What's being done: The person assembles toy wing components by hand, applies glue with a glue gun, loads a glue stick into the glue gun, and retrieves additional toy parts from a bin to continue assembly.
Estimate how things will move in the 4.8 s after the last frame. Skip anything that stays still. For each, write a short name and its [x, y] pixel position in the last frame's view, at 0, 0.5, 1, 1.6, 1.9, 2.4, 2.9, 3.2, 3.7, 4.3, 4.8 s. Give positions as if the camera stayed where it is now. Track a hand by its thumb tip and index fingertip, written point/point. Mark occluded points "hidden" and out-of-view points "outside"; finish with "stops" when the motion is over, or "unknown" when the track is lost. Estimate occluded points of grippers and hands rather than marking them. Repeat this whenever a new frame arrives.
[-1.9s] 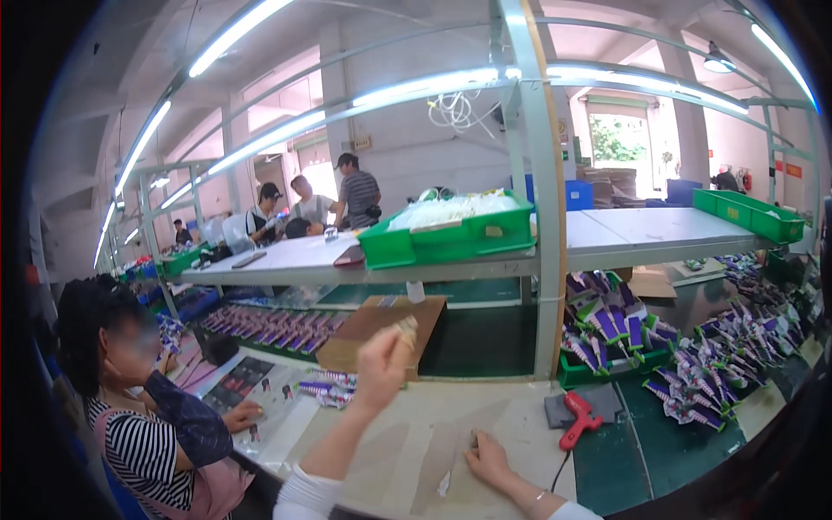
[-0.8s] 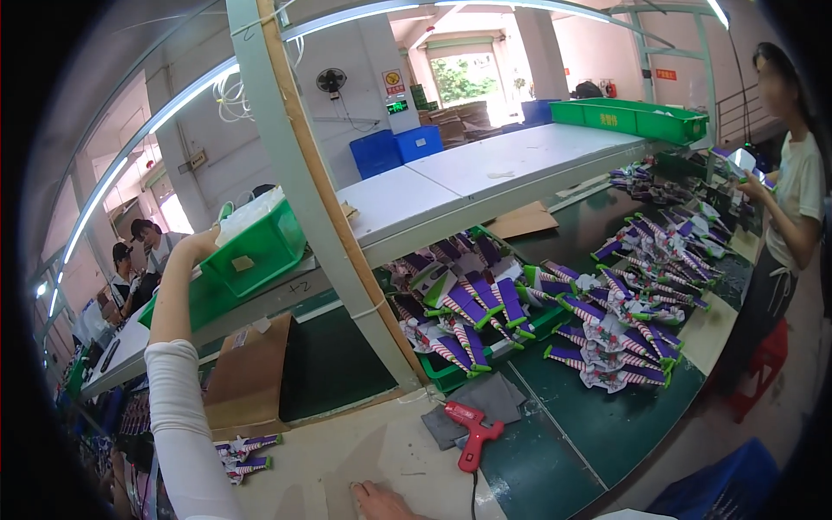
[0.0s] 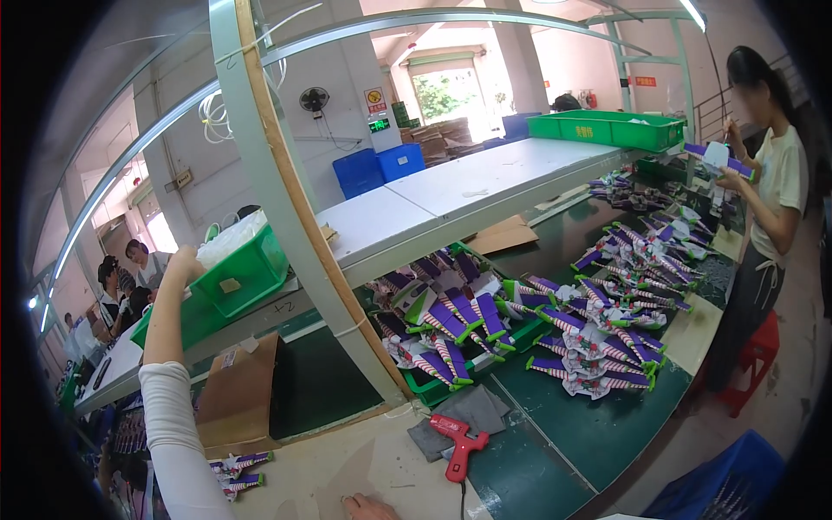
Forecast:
red glue gun: [460, 443] [460, 443] [460, 443] [460, 443] [454, 436] [395, 500] [397, 502] [408, 505] [420, 504] [420, 508] [446, 484]
long translucent glue stick: hidden [183, 252] [330, 517] [518, 516] outside outside outside outside outside outside outside
left hand: [202, 274]/[193, 263] [144, 230]/[139, 223] [257, 513]/[243, 495] [470, 453]/[418, 427] [459, 443]/[408, 424] [409, 503]/[362, 474] [414, 506]/[373, 474] [420, 509]/[383, 474] [434, 514]/[396, 476] [440, 519]/[405, 479] [468, 496]/[424, 465]
right hand: [354, 513]/[349, 504] [351, 513]/[346, 500] outside [506, 514]/[508, 503] [508, 506]/[506, 501] [479, 519]/[481, 512] outside outside outside/[490, 519] [494, 516]/outside [508, 495]/[506, 499]

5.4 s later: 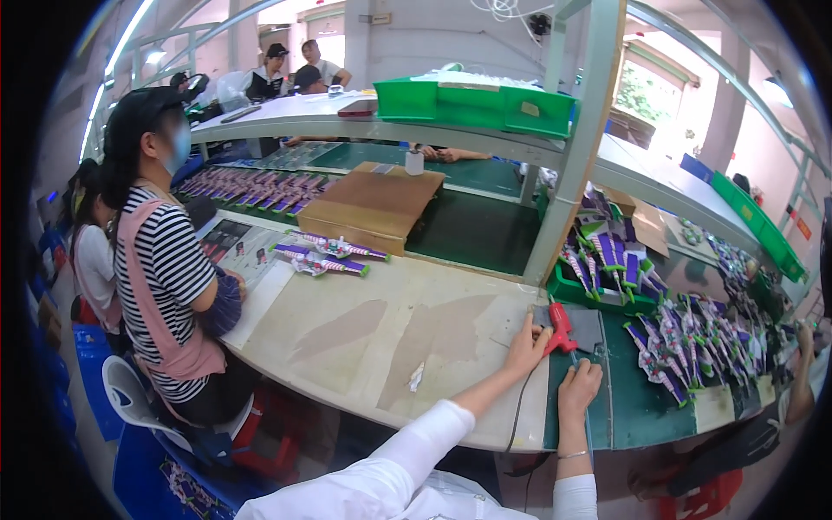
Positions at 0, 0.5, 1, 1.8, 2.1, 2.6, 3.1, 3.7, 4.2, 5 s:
bunch of purple and white toy wings: [192, 491] [192, 491] [192, 491] [192, 491] [200, 486] [205, 493] [201, 494] [198, 501] [166, 499] [182, 461]
left hand: [550, 331]/[530, 311] [445, 404]/[435, 387] [325, 469]/[314, 449] [192, 508]/outside [195, 495]/[203, 519] [219, 498]/[219, 510] [217, 505]/[230, 506] outside/[222, 516] outside outside/[238, 508]
right hand: [573, 370]/[581, 365] [561, 377]/[574, 364] [550, 366]/[578, 348] [194, 481]/[197, 465] [216, 488]/[222, 473] [228, 497]/[236, 486] [227, 506]/[230, 496] [222, 514]/[226, 500] outside/[199, 503] outside/[254, 481]

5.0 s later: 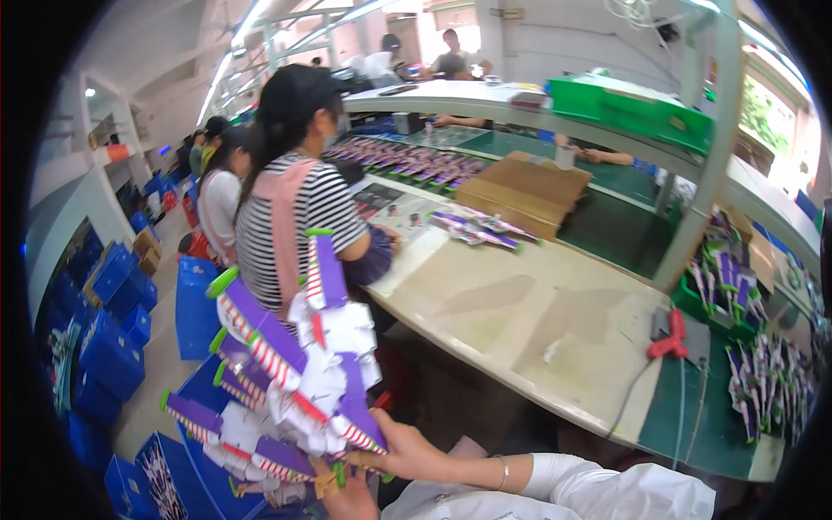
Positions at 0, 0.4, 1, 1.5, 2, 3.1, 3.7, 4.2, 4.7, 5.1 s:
bunch of purple and white toy wings: [293, 383] [528, 282] [575, 282] [590, 281] stops
purple and white toy wing: hidden hidden hidden [635, 272] [562, 340] [556, 355] stops
left hand: [325, 458]/[325, 442] [509, 344]/[513, 336] [596, 321]/[598, 323] [520, 341]/[520, 334] [549, 292]/[543, 294] [547, 355]/[539, 362] [537, 409]/[534, 354] [525, 390]/[517, 382] [543, 381]/[542, 359] [546, 391]/[542, 345]
right hand: [350, 454]/[362, 416] [546, 356]/[558, 332] [615, 320]/[616, 323] [651, 323]/[665, 310] [607, 389]/[619, 369] [586, 378]/[585, 361] [547, 397]/[553, 356] [551, 377]/[562, 355] [553, 386]/[559, 361] [550, 382]/[552, 377]

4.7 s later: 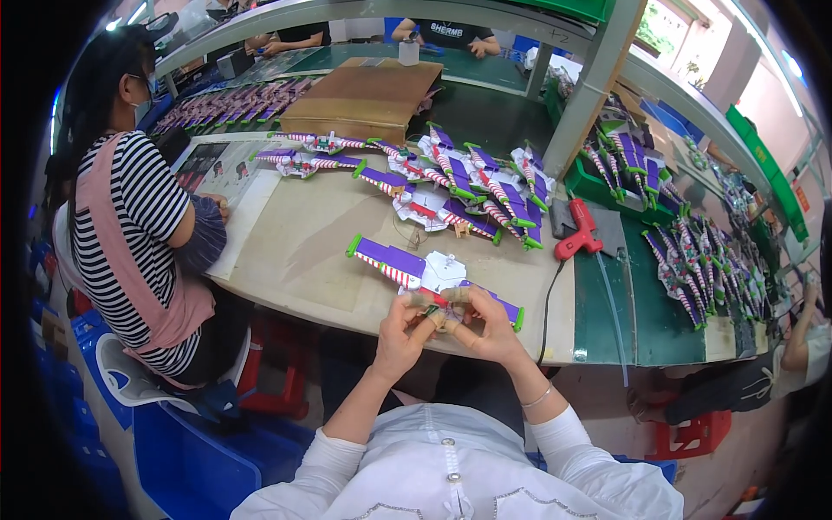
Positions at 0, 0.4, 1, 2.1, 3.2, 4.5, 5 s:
purple and white toy wing: [438, 279] [439, 283] [432, 276] [430, 266] [238, 217] [201, 205] [201, 205]
purple and white toy wing: hidden hidden hidden hidden [466, 160] [422, 287] [427, 287]
left hand: [436, 319]/[427, 293] [445, 329]/[421, 277] [433, 318]/[421, 321] [433, 320]/[424, 321] [257, 240]/[232, 234] [390, 283]/[402, 270] [417, 321]/[415, 308]
right hand: [451, 323]/[448, 292] [446, 321]/[446, 312] [443, 299]/[449, 294] [442, 304]/[439, 295] [453, 168]/[467, 159] [474, 307]/[454, 277] [472, 306]/[452, 278]

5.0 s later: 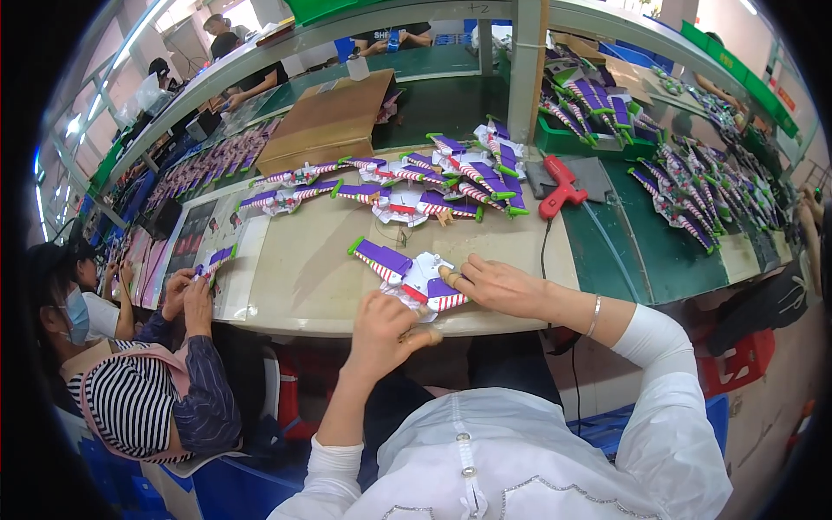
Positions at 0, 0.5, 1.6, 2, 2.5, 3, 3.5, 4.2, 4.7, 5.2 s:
purple and white toy wing: [425, 285] [421, 284] [419, 283] [420, 281] [422, 280] [421, 282] [416, 285] [320, 142] [328, 129] [328, 129]
purple and white toy wing: [404, 205] [404, 205] [404, 205] [404, 205] [404, 205] [404, 205] [404, 205] [401, 213] [414, 261] [415, 278]
left hand: [423, 319]/[418, 307] [444, 345]/[412, 306] [439, 327]/[428, 318] [426, 318]/[416, 318] [428, 317]/[421, 323] [428, 323]/[423, 325] [386, 303]/[361, 273] [311, 174]/[297, 172] [331, 191]/[323, 185] [417, 292]/[415, 290]
right hand: [473, 291]/[447, 269] [470, 310]/[442, 269] [442, 321]/[432, 301] [438, 312]/[435, 307] [434, 300]/[437, 294] [435, 310]/[433, 299] [434, 300]/[430, 294] [414, 248]/[411, 214] [475, 295]/[465, 261] [476, 293]/[458, 266]

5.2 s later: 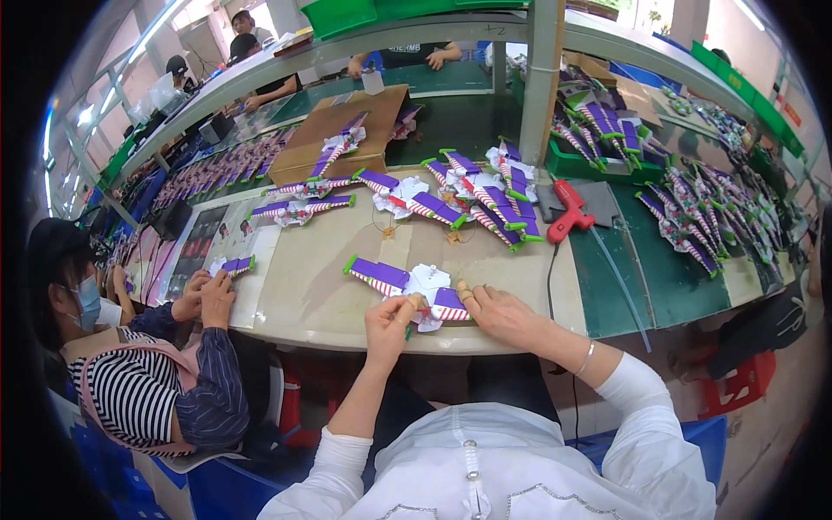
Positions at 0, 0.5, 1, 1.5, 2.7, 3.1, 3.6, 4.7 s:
purple and white toy wing: [424, 294] [418, 295] [418, 295] [415, 297] [412, 295] [410, 296] [407, 297] [353, 142]
purple and white toy wing: [404, 196] [404, 196] [404, 196] [404, 196] [404, 196] [404, 196] [404, 196] [434, 299]
left hand: [425, 308]/[423, 306] [433, 353]/[397, 322] [427, 336]/[424, 329] [431, 333]/[414, 324] [422, 332]/[415, 338] [424, 337]/[417, 338] [384, 315]/[363, 287] [364, 171]/[346, 158]
right hand: [483, 311]/[466, 284] [439, 339]/[423, 304] [438, 327]/[432, 301] [434, 326]/[434, 320] [425, 311]/[427, 307] [431, 323]/[429, 313] [418, 318]/[420, 309] [493, 315]/[486, 285]

